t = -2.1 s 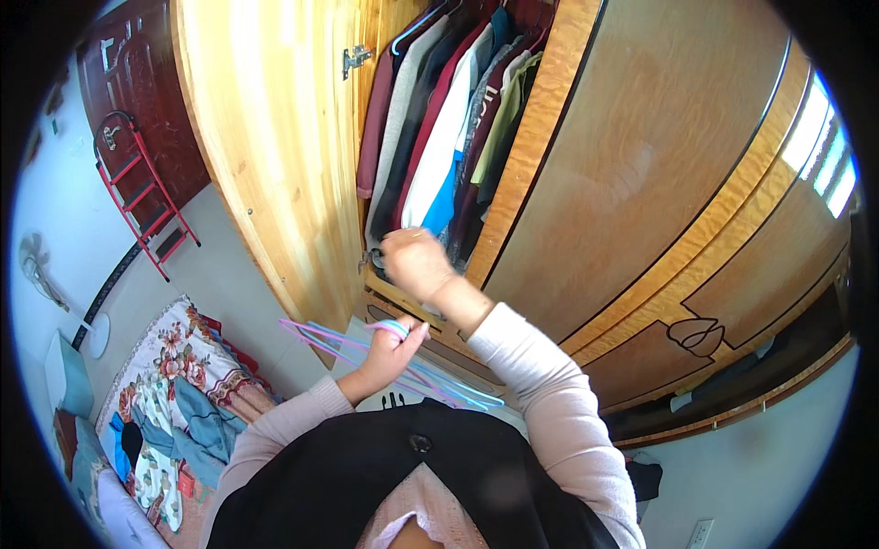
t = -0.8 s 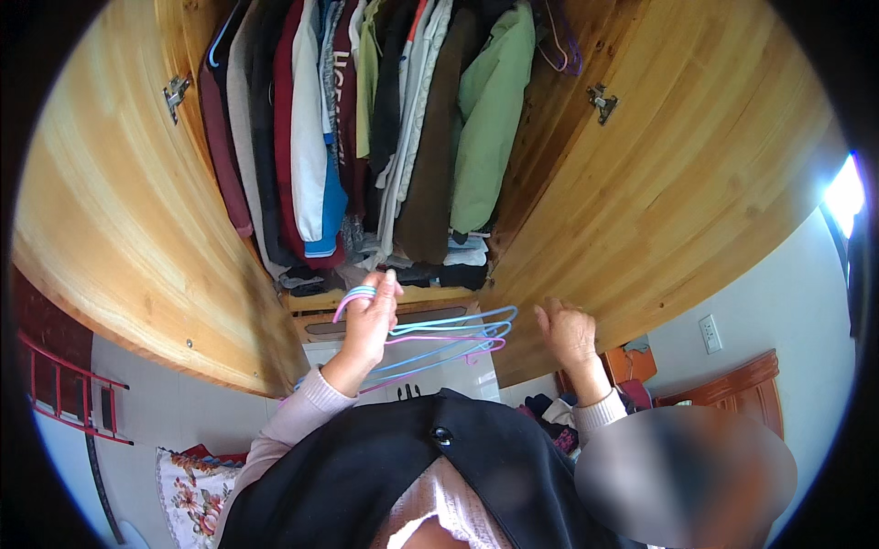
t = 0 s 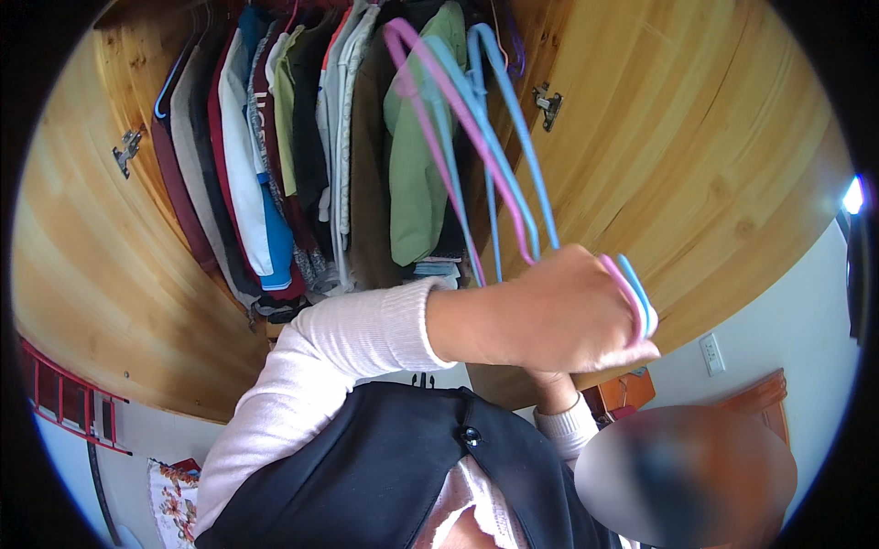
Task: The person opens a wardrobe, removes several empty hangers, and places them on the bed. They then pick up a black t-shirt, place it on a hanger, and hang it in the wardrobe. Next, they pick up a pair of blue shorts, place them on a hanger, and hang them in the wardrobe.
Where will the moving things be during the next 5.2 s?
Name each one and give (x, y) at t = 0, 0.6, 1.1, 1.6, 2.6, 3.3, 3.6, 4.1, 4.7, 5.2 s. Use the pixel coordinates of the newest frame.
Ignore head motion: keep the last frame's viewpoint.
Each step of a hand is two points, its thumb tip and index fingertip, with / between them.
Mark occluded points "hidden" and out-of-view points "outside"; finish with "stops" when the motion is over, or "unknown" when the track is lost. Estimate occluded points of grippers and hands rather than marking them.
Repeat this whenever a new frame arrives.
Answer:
bunch of pink and blue hangers: (501, 206) (513, 78) (526, 98) (551, 133) (532, 76) (502, 15) (499, 22) (497, 27) (482, 20) (494, 38)
bunch of purple and peach hangers: (508, 38) (508, 38) (508, 38) (515, 48) (469, 39) (470, 34) (470, 33) (474, 33) (465, 28) (476, 43)
left hand: (641, 355)/(602, 332) (561, 168)/(543, 105) (488, 75)/(483, 44) (494, 40)/(509, 21) (483, 66)/(473, 65) (476, 70)/(470, 70) (476, 67)/(473, 66) (473, 69)/(491, 54) (463, 73)/(481, 57) (476, 155)/(497, 137)
right hand: (529, 303)/(515, 305) (510, 215)/(510, 202) (514, 187)/(514, 172) (526, 224)/(537, 202) (529, 159)/(554, 129) (501, 35)/(514, 18) (499, 38)/(507, 27) (493, 39)/(505, 31) (478, 35)/(488, 30) (518, 146)/(523, 128)

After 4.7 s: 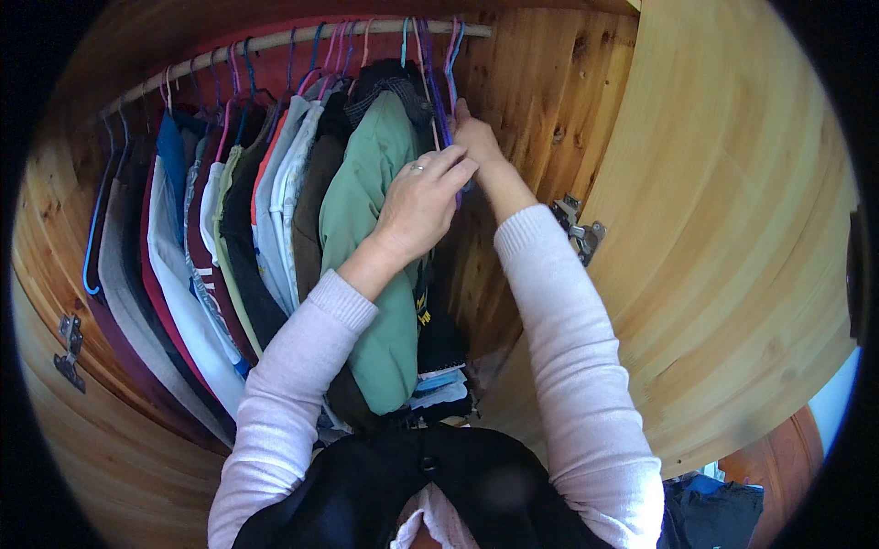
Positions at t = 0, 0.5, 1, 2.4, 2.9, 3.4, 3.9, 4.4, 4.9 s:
bunch of pink and blue hangers: (453, 96) (477, 124) (477, 124) hidden hidden hidden hidden hidden hidden
right wooden wardrobe door: (728, 261) (728, 261) (708, 327) (456, 312) (458, 320) stops
left wooden wardrobe door: (110, 446) (110, 446) (110, 446) (163, 513) (192, 453) (226, 478) (226, 478) hidden hidden
bunch of purple and peach hangers: (438, 117) (456, 135) (456, 135) hidden hidden hidden hidden hidden hidden
black NEVER t-shirt: (714, 519) (714, 519) (714, 519) (714, 519) (714, 519) (714, 519) (714, 519) hidden outside
left hand: (449, 188)/(470, 162) (493, 320)/(520, 298) (524, 414)/(551, 413) (263, 545)/(183, 532) (331, 362)/(253, 332) (398, 383)/(352, 352) (625, 498)/(641, 488) outside (676, 544)/(687, 540)
right hand: (451, 116)/(459, 105) (537, 285)/(542, 263) (741, 460)/(750, 445) (357, 392)/(353, 353) (427, 451)/(426, 434) (517, 495)/(517, 488) (661, 543)/(669, 539) unknown

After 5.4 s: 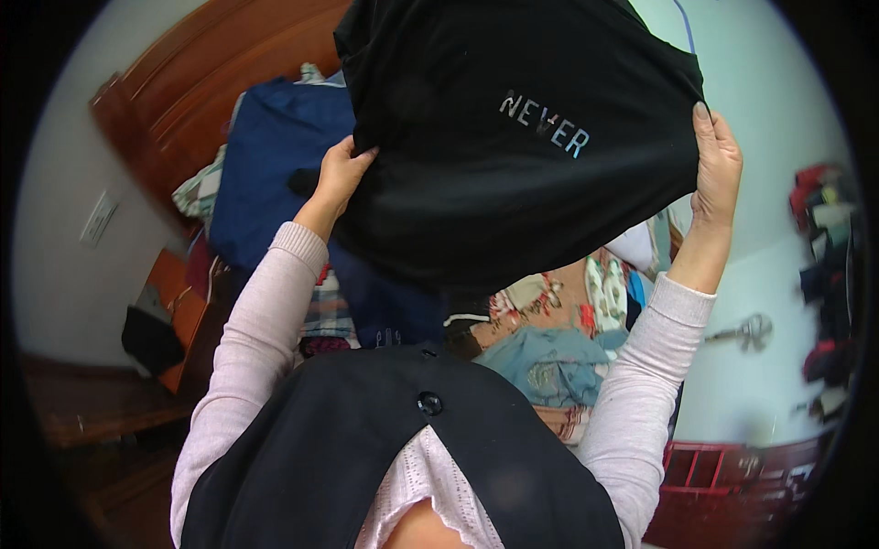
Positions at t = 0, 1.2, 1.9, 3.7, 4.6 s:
black NEVER t-shirt: (515, 137) (370, 216) (358, 197) (342, 225) (399, 216)
lavender hanger: (684, 25) (366, 86) (366, 86) (359, 93) (385, 123)
left hand: (382, 148)/(369, 132) (300, 268)/(296, 274) (280, 179)/(274, 175) (274, 229)/(275, 222) (339, 158)/(336, 152)
right hand: (702, 107)/(691, 114) (358, 188)/(361, 170) (295, 180)/(310, 169) (353, 98)/(342, 102) (332, 288)/(321, 278)

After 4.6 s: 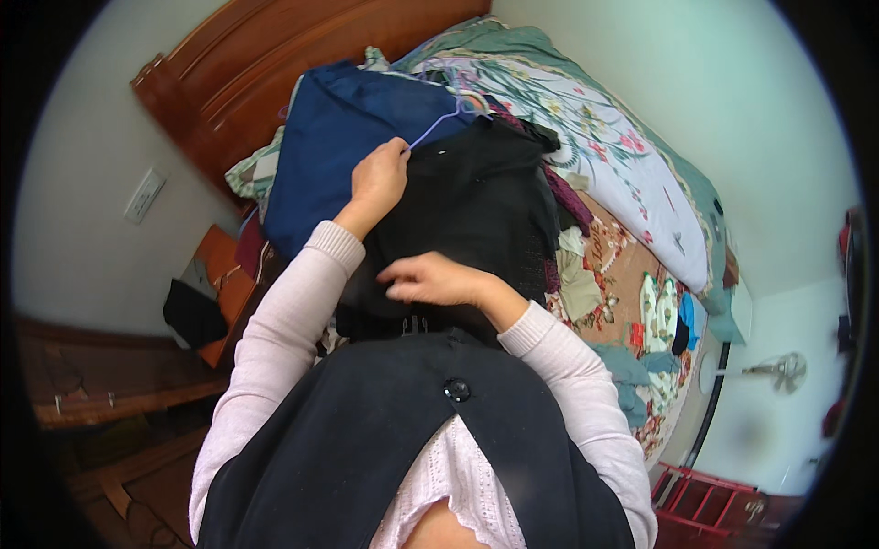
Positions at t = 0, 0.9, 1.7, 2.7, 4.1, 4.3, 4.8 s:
black NEVER t-shirt: (467, 220) (673, 334) (716, 372) (705, 396) (683, 396) (677, 391) (665, 388)
lavender hanger: (453, 117) (799, 317) (791, 385) (779, 401) (748, 398) (746, 397) (737, 385)
left hand: (406, 154)/(402, 147) (681, 225)/(685, 198) (705, 228)/(707, 223) (690, 308)/(681, 315) (665, 358)/(659, 344) (657, 345)/(652, 325) (672, 351)/(682, 327)
right hand: (392, 294)/(381, 280) (794, 348)/(788, 343) (790, 393)/(784, 389) (785, 383)/(781, 376) (753, 387)/(752, 381) (750, 387)/(749, 380) (744, 375)/(740, 367)

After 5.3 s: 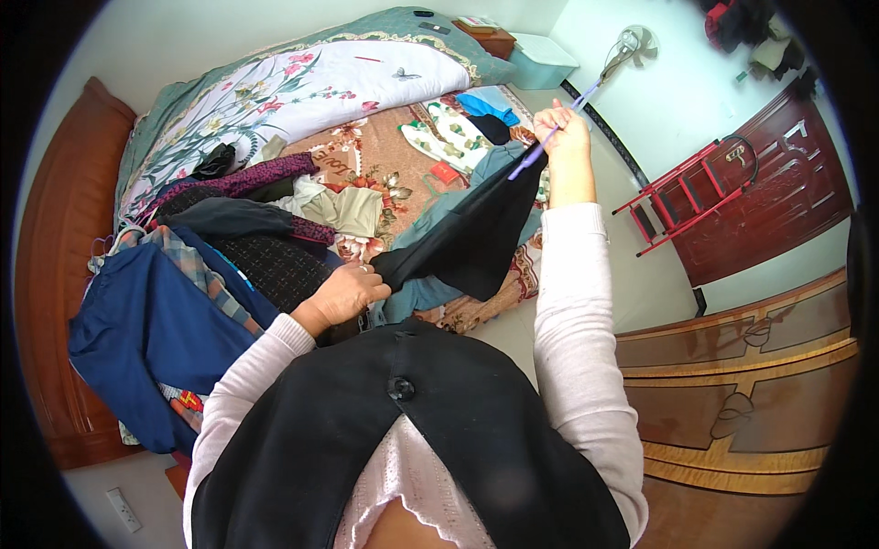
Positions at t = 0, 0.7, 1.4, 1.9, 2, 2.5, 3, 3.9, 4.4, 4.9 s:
black NEVER t-shirt: (474, 240) (358, 206) (327, 173) (356, 168) (364, 171) (410, 181) (409, 137) (462, 179) (457, 171) (474, 135)
lavender hanger: (563, 124) (451, 191) (470, 177) hidden hidden hidden hidden hidden hidden hidden
left hand: (375, 299)/(374, 293) (352, 142)/(338, 123) (327, 54)/(326, 62) (346, 43)/(333, 48) (329, 41)/(320, 39) (363, 65)/(363, 68) (284, 35)/(288, 18) (363, 44)/(367, 35) (363, 26)/(364, 25) (399, 109)/(361, 37)
right hand: (562, 104)/(553, 99) (484, 198)/(446, 219) (490, 150)/(501, 142) (383, 112)/(393, 111) (400, 117)/(400, 119) (489, 90)/(491, 82) (561, 91)/(573, 77) (622, 90)/(609, 100) (656, 64)/(641, 68) outside

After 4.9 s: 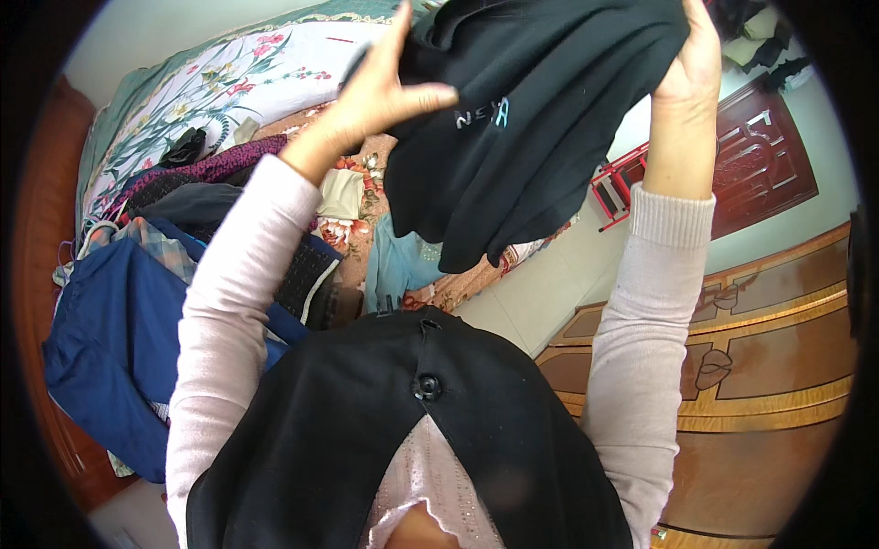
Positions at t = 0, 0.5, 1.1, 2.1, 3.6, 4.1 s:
black NEVER t-shirt: (522, 117) (467, 120) (440, 101) (392, 122) (462, 163) (446, 159)
left hand: (446, 84)/(413, 9) (413, 76)/(440, 78) (358, 52)/(372, 45) (329, 73)/(365, 56) (436, 137)/(428, 140) (404, 110)/(398, 107)
right hand: outside (558, 29)/(564, 35) (529, 90)/(520, 91) (461, 219)/(449, 213) (482, 114)/(498, 108) (487, 121)/(500, 110)

